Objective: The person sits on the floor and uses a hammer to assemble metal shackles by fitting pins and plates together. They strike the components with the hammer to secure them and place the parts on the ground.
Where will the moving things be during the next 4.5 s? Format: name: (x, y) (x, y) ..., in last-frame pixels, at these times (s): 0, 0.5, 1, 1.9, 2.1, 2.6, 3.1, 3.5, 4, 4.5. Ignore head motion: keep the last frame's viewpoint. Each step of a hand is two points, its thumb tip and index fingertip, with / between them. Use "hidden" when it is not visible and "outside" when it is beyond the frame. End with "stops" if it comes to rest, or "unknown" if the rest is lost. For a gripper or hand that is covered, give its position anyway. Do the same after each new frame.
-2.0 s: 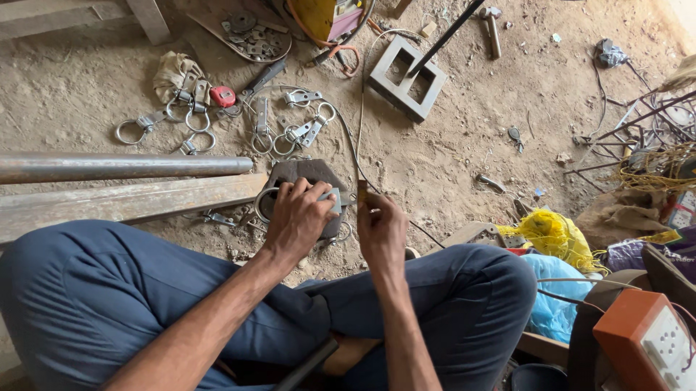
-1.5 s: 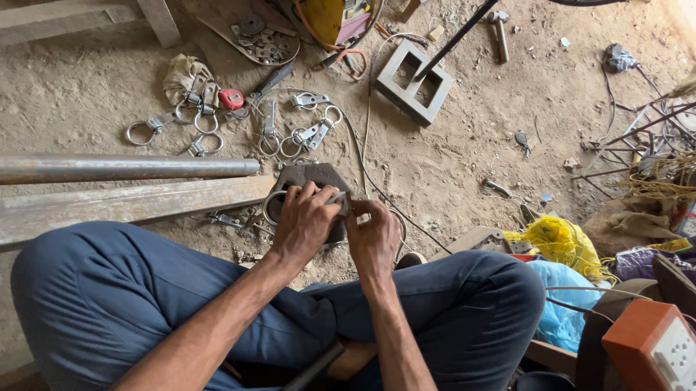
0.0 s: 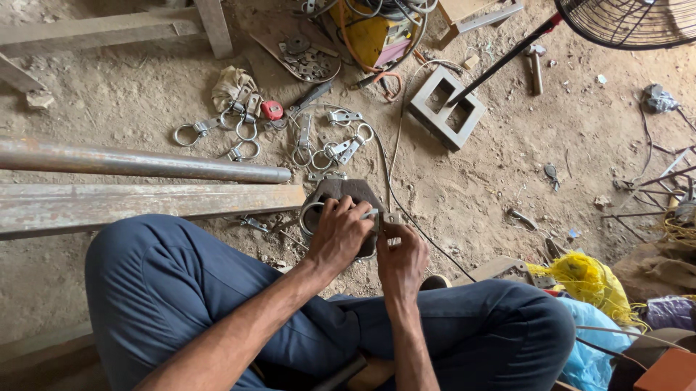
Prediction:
small flat yellow-brown blade: (381, 225) (381, 224) (382, 220) (379, 218) (379, 220) (376, 215) (378, 224) (406, 233) (411, 230) (408, 227)
left hand: (363, 220)/(362, 226) (364, 222)/(365, 226) (363, 226)/(364, 231) (361, 221)/(362, 224) (360, 220)/(361, 224) (360, 227)/(360, 225) (362, 227)/(360, 223) (366, 231)/(363, 213) stops
right hand: (378, 228)/(381, 223) (380, 224)/(384, 222) (383, 222)/(385, 220) (381, 217)/(383, 214) (377, 222)/(380, 221) (377, 216)/(379, 214) (377, 224)/(380, 216) (405, 237)/(410, 226) (411, 228)/(416, 220) (411, 224)/(415, 217)

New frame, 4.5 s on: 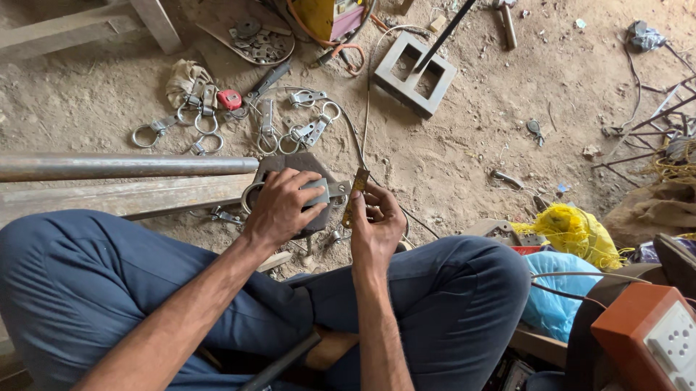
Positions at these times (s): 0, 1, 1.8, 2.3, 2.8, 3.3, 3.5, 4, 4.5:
small flat yellow-brown blade: (355, 195) (331, 199) (327, 188) (327, 193) (323, 181) (333, 203) (361, 197) (369, 200) (364, 197)
left hand: (323, 207)/(319, 191) (321, 200)/(319, 189) (312, 196)/(319, 188) (313, 193)/(317, 186) (313, 194)/(318, 188) (315, 196)/(316, 189) (321, 204)/(315, 190) (312, 202)/(304, 183) (318, 208)/(315, 194)
right hand: (355, 192)/(363, 184) (332, 202)/(336, 198) (327, 192)/(332, 188) (325, 191)/(329, 190) (326, 187)/(331, 184) (336, 204)/(334, 196) (361, 203)/(363, 194) (369, 195)/(376, 185) (363, 195)/(370, 185)

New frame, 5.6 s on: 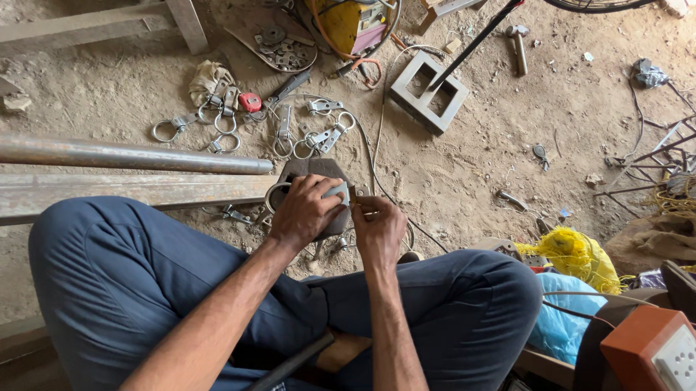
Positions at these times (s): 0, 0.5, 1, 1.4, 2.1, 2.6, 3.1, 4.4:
small flat yellow-brown blade: (353, 199) (352, 198) (353, 200) (353, 200) (373, 220) (376, 216) (376, 215) hidden
left hand: (342, 208)/(340, 196) (335, 199)/(338, 203) (333, 202)/(337, 203) (334, 203)/(339, 203) (346, 207)/(342, 199) (345, 213)/(343, 198) (319, 200)/(323, 210) (405, 310)/(377, 305)
right hand: (357, 203)/(358, 198) (351, 202)/(356, 201) (352, 201)/(357, 202) (352, 202)/(358, 204) (372, 214)/(378, 206) (379, 209)/(385, 204) (379, 207)/(385, 202) (440, 236)/(429, 237)

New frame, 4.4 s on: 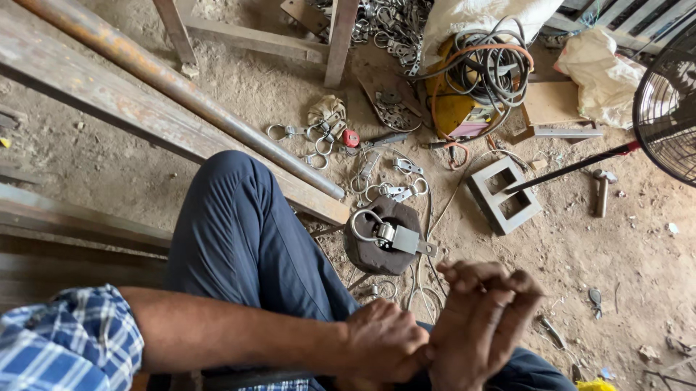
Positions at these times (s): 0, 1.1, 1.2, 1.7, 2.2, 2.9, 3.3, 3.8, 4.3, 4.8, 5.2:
left hand: (438, 360)/(407, 347) (405, 245)/(412, 203) (407, 250)/(412, 195) (401, 246)/(400, 191) (394, 230)/(398, 193) (398, 241)/(400, 197) (399, 239)/(400, 200) (399, 240)/(401, 201) (399, 241)/(400, 201) (399, 240)/(398, 203) (400, 239)/(396, 208)
right hand: (513, 293)/(504, 289) (477, 279)/(477, 277) (476, 279)/(478, 277) (474, 279)/(477, 277) (474, 281)/(477, 278) (479, 281)/(484, 278) (478, 277)/(481, 276) (476, 278)/(478, 277) (473, 277)/(476, 275) (472, 275)/(475, 274) (468, 274)/(473, 272)

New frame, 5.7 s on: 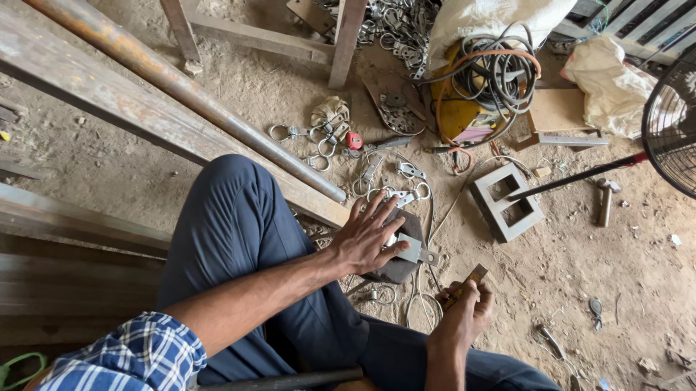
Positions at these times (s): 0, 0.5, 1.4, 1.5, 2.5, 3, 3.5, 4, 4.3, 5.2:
left hand: (404, 247)/(398, 217) (405, 247)/(397, 218) (404, 247)/(397, 220) (404, 247)/(397, 219) (395, 246)/(393, 218) (394, 247)/(392, 219) (394, 245)/(392, 219) (394, 245)/(394, 219) (391, 246)/(394, 220) (399, 260)/(407, 244)

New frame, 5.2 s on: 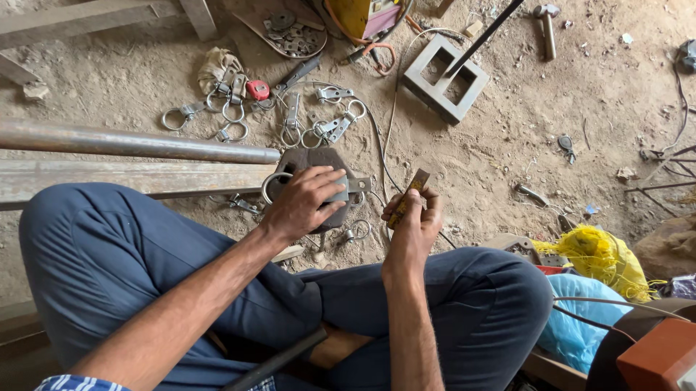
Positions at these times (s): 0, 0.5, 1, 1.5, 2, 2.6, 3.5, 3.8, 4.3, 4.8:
small flat yellow-brown blade: (407, 199) (399, 191) (366, 190) (353, 199) (346, 197) (348, 192) (385, 194) (378, 192) (366, 190) (348, 196)
right hand: (415, 191)/(412, 189) (401, 188)/(399, 188) (369, 194)/(370, 191) (356, 205)/(360, 198) (348, 198)/(350, 195) (349, 197)/(351, 193) (380, 199)/(383, 194) (402, 193)/(398, 196) (368, 193)/(371, 186) (352, 202)/(353, 196)

